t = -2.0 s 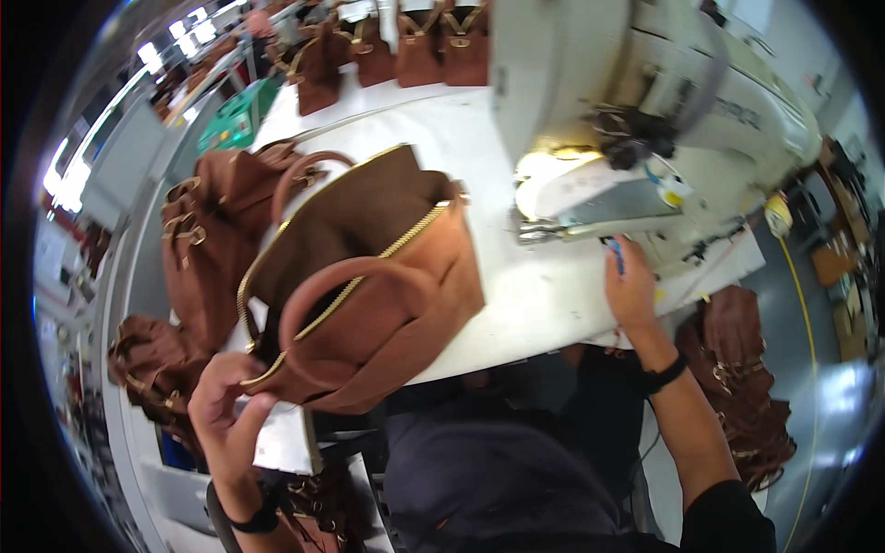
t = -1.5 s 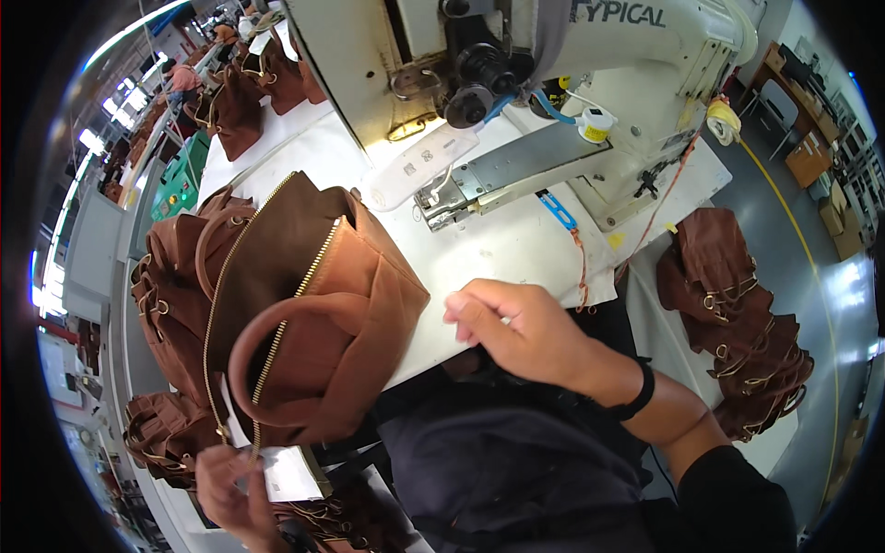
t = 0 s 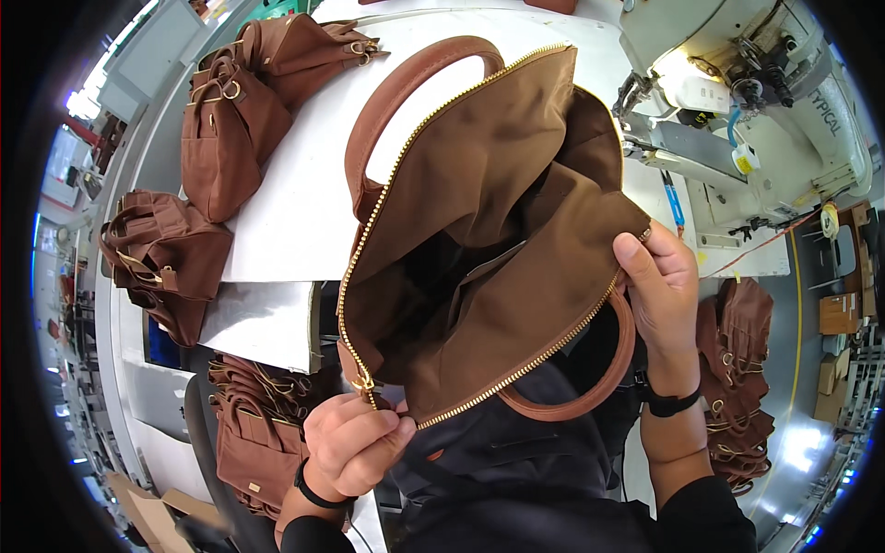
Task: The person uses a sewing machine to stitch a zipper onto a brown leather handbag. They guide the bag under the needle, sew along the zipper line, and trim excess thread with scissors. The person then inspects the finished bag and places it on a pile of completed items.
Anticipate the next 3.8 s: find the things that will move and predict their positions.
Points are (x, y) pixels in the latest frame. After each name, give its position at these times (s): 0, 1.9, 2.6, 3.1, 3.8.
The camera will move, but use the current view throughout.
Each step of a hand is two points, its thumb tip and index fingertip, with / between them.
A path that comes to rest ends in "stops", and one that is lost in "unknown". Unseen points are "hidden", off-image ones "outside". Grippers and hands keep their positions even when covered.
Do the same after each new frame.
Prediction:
brown leather handbag: (484, 235) outside outside outside outside
left hand: (408, 411)/(406, 426) outside outside (445, 7)/outside (125, 225)/(106, 231)
right hand: (625, 236)/(605, 231) (618, 210)/(621, 229) (620, 263)/(630, 277) (623, 240)/(627, 251) (614, 213)/(620, 225)

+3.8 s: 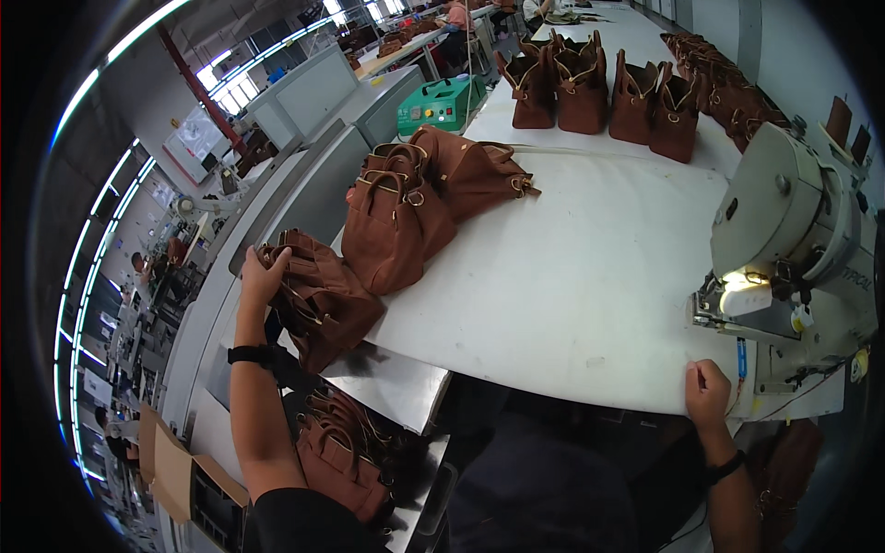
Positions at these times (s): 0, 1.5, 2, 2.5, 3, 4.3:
brown leather handbag: (315, 293) (258, 408) (572, 325) (554, 312) (540, 339) (536, 335)
left hand: (280, 252)/(257, 244) (139, 278)/(168, 299) (533, 366)/(508, 362) (517, 413)/(525, 396) (548, 437)/(579, 427) (556, 381)/(572, 389)
right hand: (693, 364)/(696, 374) (689, 358)/(693, 369) (683, 360)/(689, 373) (609, 380)/(622, 365) (595, 444)/(585, 427) (611, 448)/(619, 435)

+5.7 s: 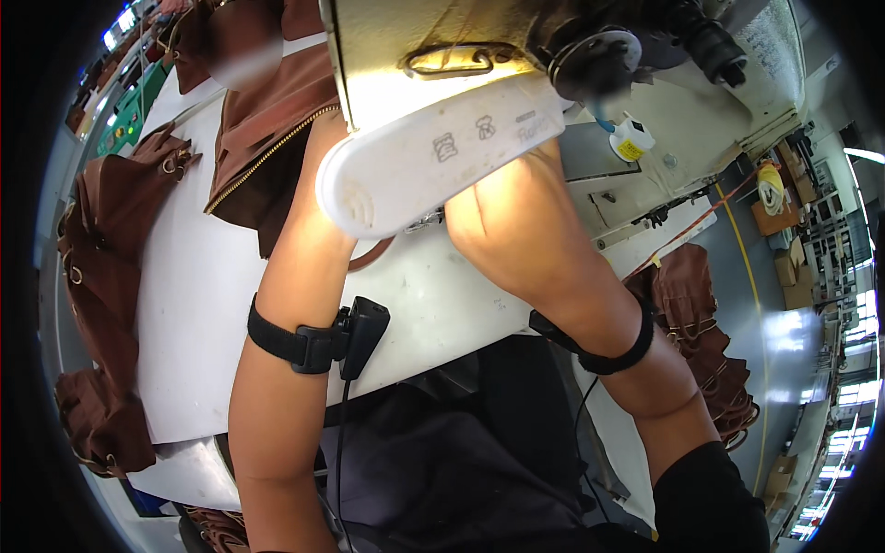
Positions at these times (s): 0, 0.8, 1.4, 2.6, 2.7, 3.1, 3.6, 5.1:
brown leather handbag: (277, 138) (280, 143) (280, 143) (269, 175) (263, 170) (264, 197) (265, 207) (272, 193)
left hand: (370, 87)/(389, 89) (389, 89)/(400, 70) (363, 78)/(397, 74) (351, 199)/(363, 164) (347, 192)/(359, 161) (363, 174)/(389, 183) (353, 197)/(364, 173) (363, 255)/(396, 203)
right hand: (456, 171)/(460, 154) (442, 155)/(433, 133) (449, 139)/(437, 115) (468, 255)/(480, 211) (474, 255)/(489, 221) (409, 205)/(384, 242) (411, 236)/(408, 286) (428, 133)/(458, 154)

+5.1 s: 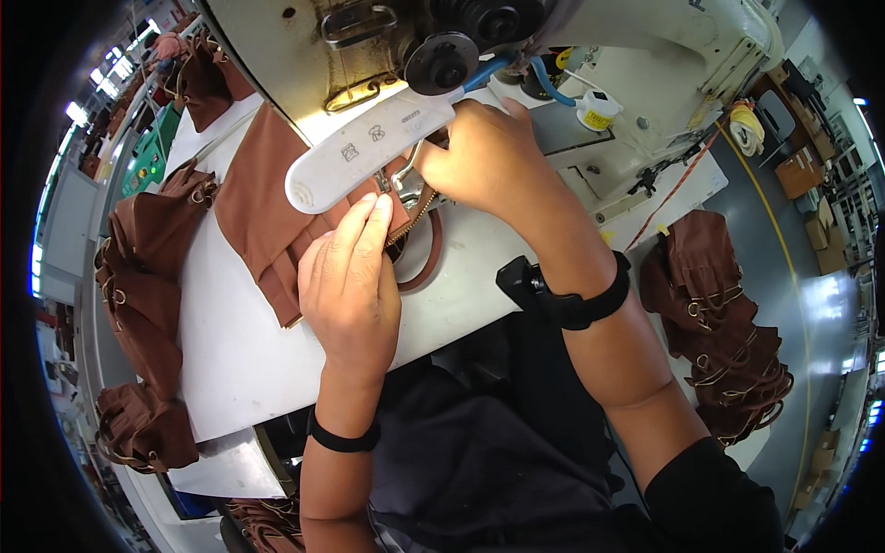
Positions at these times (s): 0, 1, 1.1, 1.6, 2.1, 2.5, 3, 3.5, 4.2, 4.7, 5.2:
brown leather handbag: (283, 207) (271, 207) (269, 211) (275, 214) (266, 212) (271, 211) (268, 209) (256, 204) (271, 208) (267, 203) (255, 202)
left hand: (364, 249)/(381, 202) (364, 253)/(376, 210) (368, 247)/(386, 205) (355, 253)/(378, 203) (349, 244)/(370, 206) (352, 248)/(373, 205) (353, 245)/(373, 209) (359, 245)/(367, 222) (369, 240)/(381, 211) (366, 245)/(379, 215) (359, 250)/(372, 214)
right hand: (407, 139)/(439, 153) (419, 149)/(449, 143) (421, 151)/(449, 141) unknown

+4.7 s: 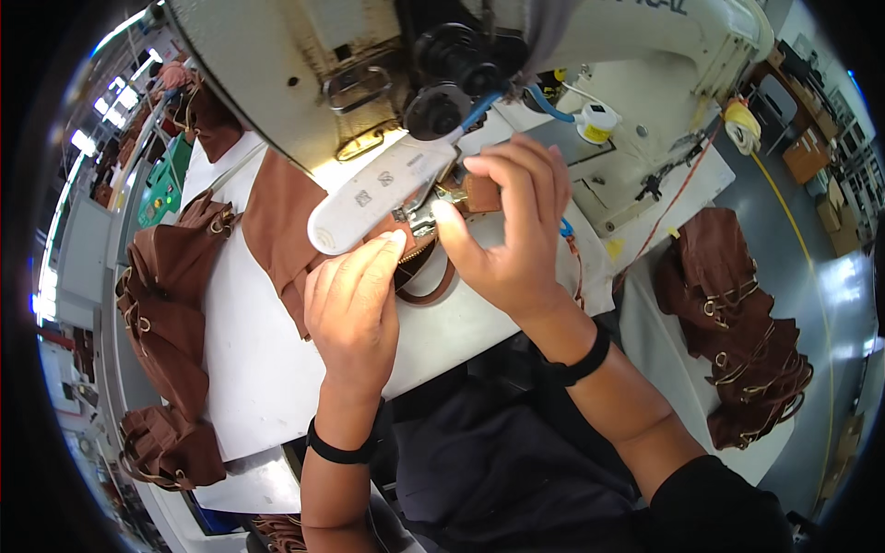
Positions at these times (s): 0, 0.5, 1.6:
right hand: (449, 209)/(472, 183) (410, 253)/(401, 265) (418, 228)/(414, 254)

